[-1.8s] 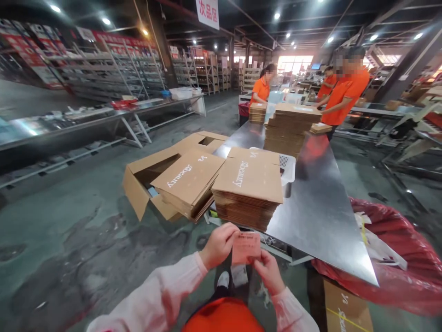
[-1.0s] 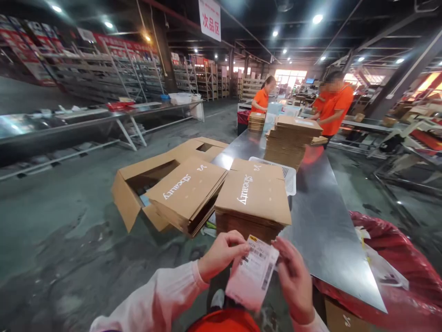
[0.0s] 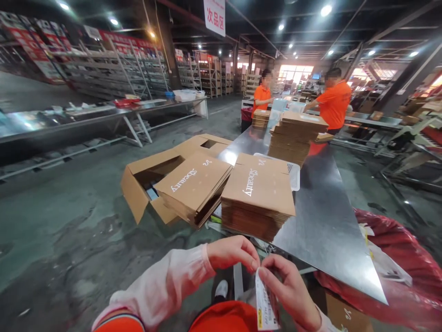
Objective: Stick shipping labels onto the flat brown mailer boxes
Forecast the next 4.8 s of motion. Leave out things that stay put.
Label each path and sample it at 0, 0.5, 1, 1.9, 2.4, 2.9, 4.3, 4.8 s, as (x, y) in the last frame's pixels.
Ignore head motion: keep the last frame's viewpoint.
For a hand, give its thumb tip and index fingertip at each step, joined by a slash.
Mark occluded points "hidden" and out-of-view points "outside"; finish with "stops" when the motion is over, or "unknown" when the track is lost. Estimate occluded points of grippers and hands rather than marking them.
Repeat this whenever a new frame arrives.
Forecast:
strip of shipping labels: (267, 301) (251, 255) (257, 217) (243, 218) (285, 223) (304, 233) hidden hidden
flat brown mailer box: (260, 184) (260, 184) (260, 184) (259, 186) (343, 221) (312, 232) stops
left hand: (258, 270)/(258, 269) (259, 248)/(265, 242) (254, 213)/(258, 212) (233, 186)/(236, 184) (290, 202)/(284, 206) unknown
right hand: (259, 267)/(259, 269) (265, 245)/(264, 247) (267, 175)/(271, 178) (286, 188)/(284, 181) (379, 237)/(383, 229) (316, 237)/(307, 249) unknown

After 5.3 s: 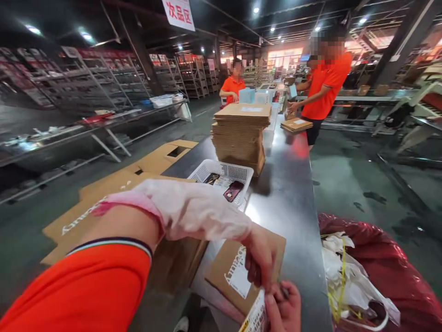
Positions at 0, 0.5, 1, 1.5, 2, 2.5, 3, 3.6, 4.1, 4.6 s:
strip of shipping labels: (256, 315) outside outside outside outside outside (78, 298) (59, 289) outside outside
flat brown mailer box: (160, 205) (160, 205) (160, 205) (160, 205) (160, 205) (160, 205) (160, 205) (148, 214) (218, 250) outside
left hand: (261, 296)/(259, 291) outside unknown

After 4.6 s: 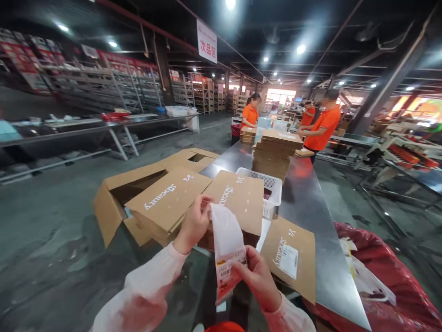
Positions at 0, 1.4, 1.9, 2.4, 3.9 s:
strip of shipping labels: (228, 251) (201, 225) (222, 240) (249, 260) hidden
flat brown mailer box: (236, 199) (234, 201) (260, 195) (294, 251) (294, 251)
left hand: (217, 208)/(215, 206) (204, 206)/(210, 211) unknown
right hand: (230, 264)/(232, 257) (221, 232)/(216, 219) (292, 218)/(296, 209) (247, 260)/(244, 245) (258, 209)/(260, 203)

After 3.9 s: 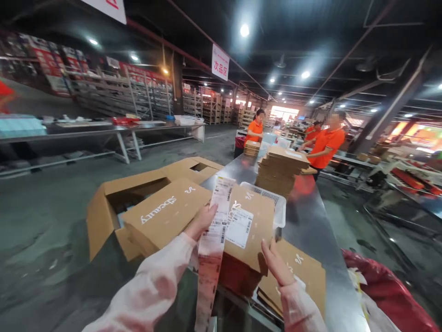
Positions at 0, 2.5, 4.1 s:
flat brown mailer box: hidden (301, 283) (297, 266)
right hand: (266, 237)/(267, 229) (309, 301)/(321, 278) (247, 215)/(238, 229)

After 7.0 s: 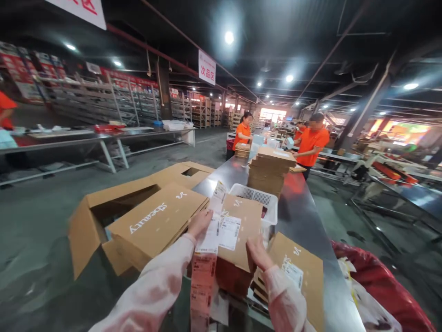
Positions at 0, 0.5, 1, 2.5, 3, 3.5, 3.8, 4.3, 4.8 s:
strip of shipping labels: (207, 247) (233, 250) (229, 312) (225, 232) (233, 288) (219, 285) (216, 273) (221, 259) (227, 243)
flat brown mailer box: (233, 229) (304, 267) (291, 290) (291, 290) hidden hidden hidden hidden hidden
flat brown mailer box: hidden (224, 228) (224, 228) (304, 241) (285, 265) stops
flat brown mailer box: hidden hidden hidden (226, 225) (226, 225) (226, 225) (226, 225) (228, 229) (245, 238)
left hand: (213, 209)/(213, 214) (234, 252)/(234, 250) (232, 271)/(226, 283) (228, 228)/(229, 230) (234, 265)/(234, 261) (227, 257)/(226, 258) (212, 299)/(221, 297) unknown
right hand: (248, 231)/(254, 222) (320, 278)/(325, 265) (235, 280)/(235, 272) (324, 267)/(334, 260) (237, 283)/(236, 271) (229, 239)/(229, 241) (231, 215)/(234, 210) (239, 243)/(237, 234) unknown

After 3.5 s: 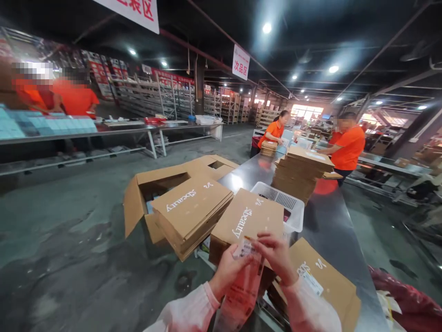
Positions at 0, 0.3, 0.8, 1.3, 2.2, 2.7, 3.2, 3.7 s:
strip of shipping labels: (242, 281) (237, 267) (245, 256) (255, 242) (241, 274) (241, 253) (241, 234) (273, 280)
flat brown mailer box: (250, 221) (250, 221) (253, 228) (270, 240) (322, 279) (322, 279) (322, 279) hidden
flat brown mailer box: hidden hidden hidden (248, 225) (248, 225) (252, 225) (279, 230) (332, 299)
left hand: (252, 256)/(249, 256) (234, 292)/(241, 293) unknown
right hand: (254, 238)/(253, 240) (255, 214)/(259, 210) (263, 245)/(261, 235) unknown

